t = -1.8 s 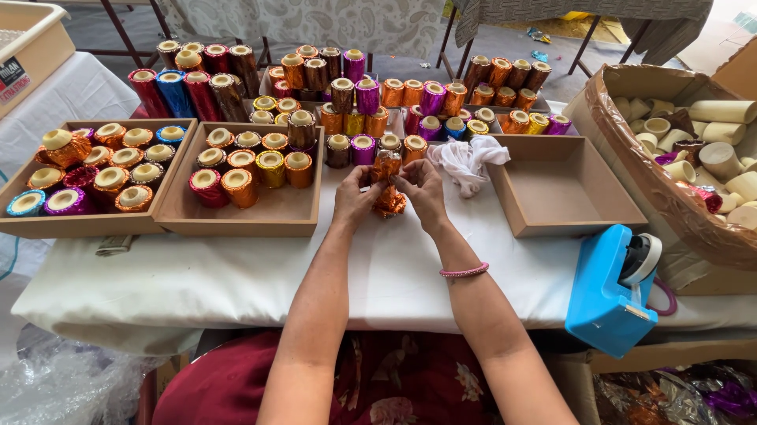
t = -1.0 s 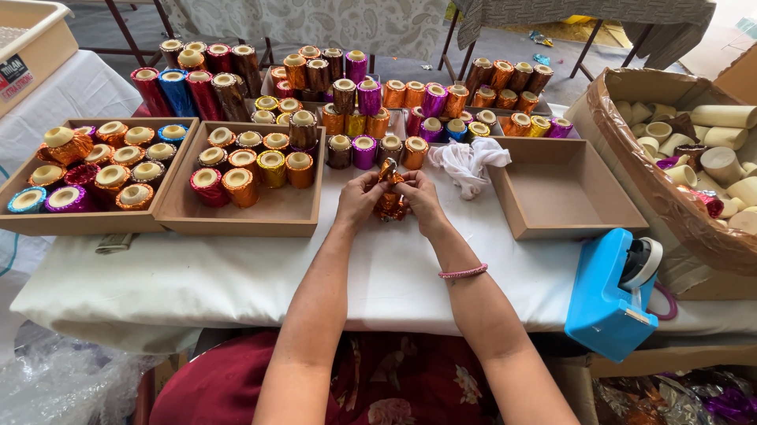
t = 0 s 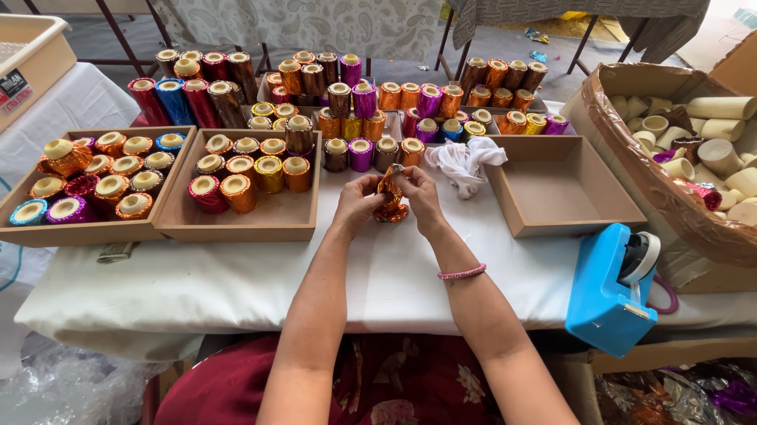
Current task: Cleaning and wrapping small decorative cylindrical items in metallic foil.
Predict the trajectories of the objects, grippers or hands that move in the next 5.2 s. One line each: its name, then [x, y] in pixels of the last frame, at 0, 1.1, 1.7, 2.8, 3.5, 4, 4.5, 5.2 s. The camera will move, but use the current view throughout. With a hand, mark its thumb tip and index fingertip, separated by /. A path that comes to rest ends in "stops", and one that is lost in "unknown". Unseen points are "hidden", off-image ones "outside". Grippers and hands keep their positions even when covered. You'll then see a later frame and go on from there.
left hand: [388, 193]/[389, 182] [392, 190]/[390, 185] [395, 197]/[379, 169] [380, 203]/[389, 172] [385, 199]/[394, 189] [387, 201]/[389, 192] [389, 202]/[391, 192] [394, 208]/[391, 198]
right hand: [397, 175]/[395, 174] [395, 174]/[392, 172] [398, 190]/[386, 179] [390, 202]/[386, 189] [400, 178]/[407, 166] [401, 179]/[404, 168] [407, 183]/[401, 181] [629, 311]/[653, 301]

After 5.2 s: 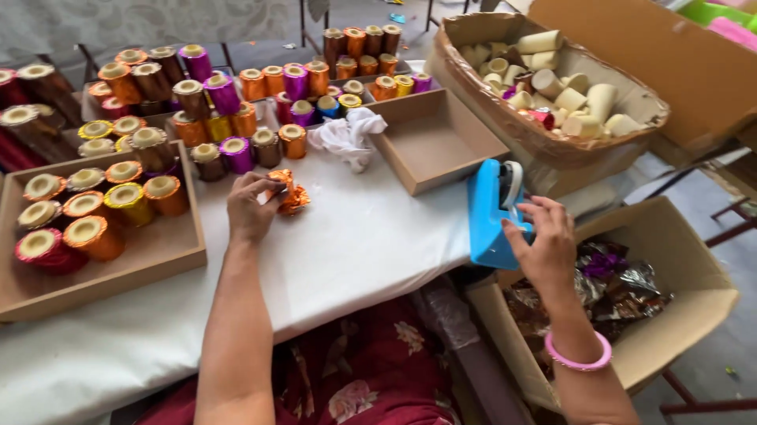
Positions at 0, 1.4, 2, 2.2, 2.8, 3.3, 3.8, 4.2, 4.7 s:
orange foil-wrapped cylinder: [287, 194] [289, 188] [282, 187] [278, 184] [275, 182] [275, 182] [280, 180] [279, 180] [268, 172]
left hand: [286, 194]/[280, 185] [286, 187]/[281, 179] [283, 185]/[268, 162] [283, 184]/[260, 154] [279, 183]/[249, 147] [272, 186]/[272, 170] [282, 179]/[277, 173] [279, 186]/[272, 170] [274, 180]/[239, 143]
right hand: [505, 222]/[520, 208] [512, 247]/[510, 247] [318, 196]/[313, 191] [267, 148]/[263, 149] [275, 168]/[285, 143] [283, 176]/[282, 159] [287, 181]/[286, 159] [286, 187]/[287, 162] [278, 182]/[271, 154]

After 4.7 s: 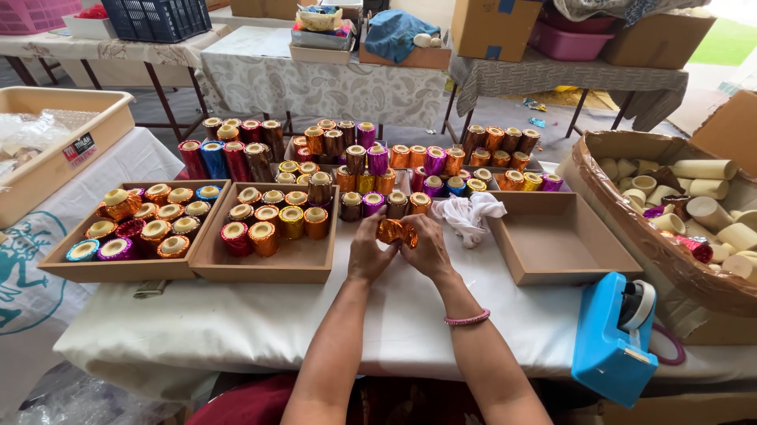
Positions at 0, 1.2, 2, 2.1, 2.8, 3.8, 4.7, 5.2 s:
orange foil-wrapped cylinder: [396, 233] [393, 228] [384, 217] [381, 211] [395, 222] [388, 231] stops
left hand: [398, 240]/[384, 205] [387, 241]/[384, 210] [394, 239]/[374, 209] [398, 235]/[370, 209] [403, 241]/[379, 226] stops
right hand: [400, 243]/[403, 219] [387, 243]/[396, 226] [411, 216]/[420, 209] [411, 219]/[421, 214] [394, 237]/[402, 229] [388, 247]/[394, 237] [390, 243]/[405, 229] [390, 242]/[402, 229]

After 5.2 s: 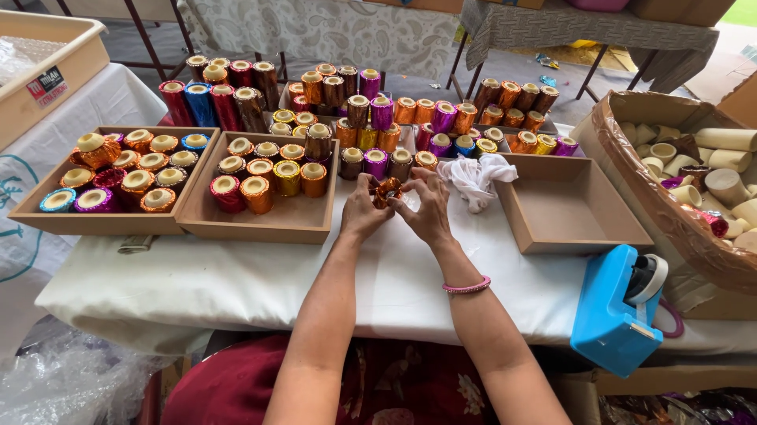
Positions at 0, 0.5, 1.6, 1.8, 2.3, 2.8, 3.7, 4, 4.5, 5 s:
left hand: [399, 203]/[376, 182] [398, 204]/[378, 180] [395, 203]/[390, 192] [393, 201]/[390, 192] [392, 202]/[386, 190] [390, 201]/[386, 190] [393, 200]/[379, 173] [385, 198]/[378, 171] [383, 200]/[380, 168] [390, 201]/[383, 187]
right hand: [391, 202]/[404, 189] [385, 206]/[398, 191] [385, 207]/[395, 192] [384, 205]/[395, 185] [382, 203]/[395, 185] [386, 203]/[391, 197] [384, 204]/[385, 195] [383, 202]/[382, 191] [383, 200]/[388, 187] [384, 201]/[390, 190]

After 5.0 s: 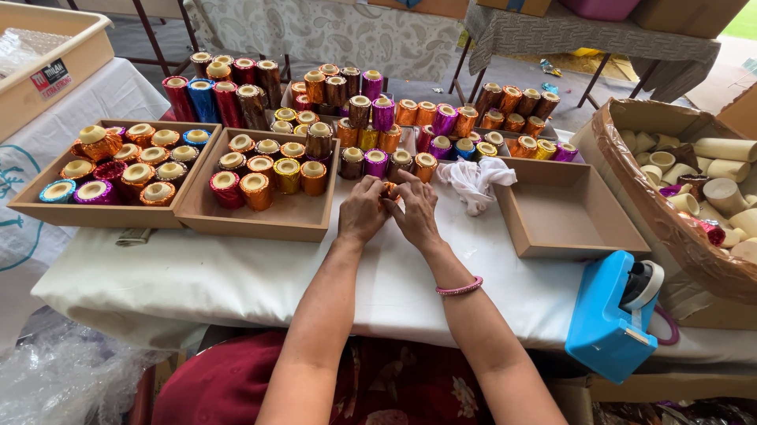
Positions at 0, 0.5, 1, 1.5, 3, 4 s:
orange foil-wrapped cylinder: [389, 192] [390, 191] [390, 192] [392, 192] [392, 192] [404, 202]
left hand: [391, 203]/[385, 189] [391, 202]/[387, 194] [389, 199]/[388, 192] [391, 199]/[388, 192] [392, 202]/[388, 189] [412, 216]/[403, 203]
right hand: [386, 203]/[392, 192] [386, 201]/[396, 190] [388, 202]/[391, 187] [389, 203]/[394, 193] [391, 205]/[392, 193] [714, 187]/[730, 189]

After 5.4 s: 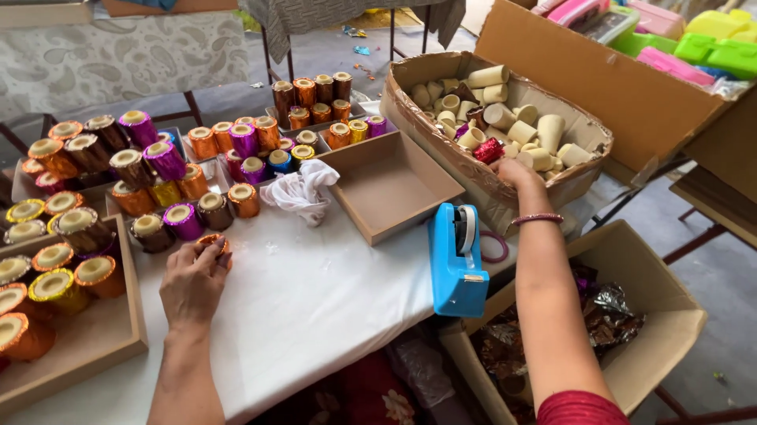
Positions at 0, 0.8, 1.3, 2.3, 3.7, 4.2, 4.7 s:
orange foil-wrapped cylinder: [214, 249] [213, 241] [218, 241] [229, 235] [227, 242] [227, 243] [235, 244]
small cream cap: hidden hidden hidden [230, 198] [228, 230] stops
left hand: [229, 255]/[220, 241] [228, 252]/[218, 235] [231, 249]/[218, 240] [243, 242]/[230, 236] [241, 241]/[219, 220] [243, 244]/[218, 218] [232, 238]/[220, 220]
right hand: [495, 182]/[485, 170] [505, 178]/[506, 173] [509, 168]/[517, 164] [238, 199]/[231, 184] [233, 233]/[228, 218] [230, 233]/[228, 222] [236, 228]/[231, 219]

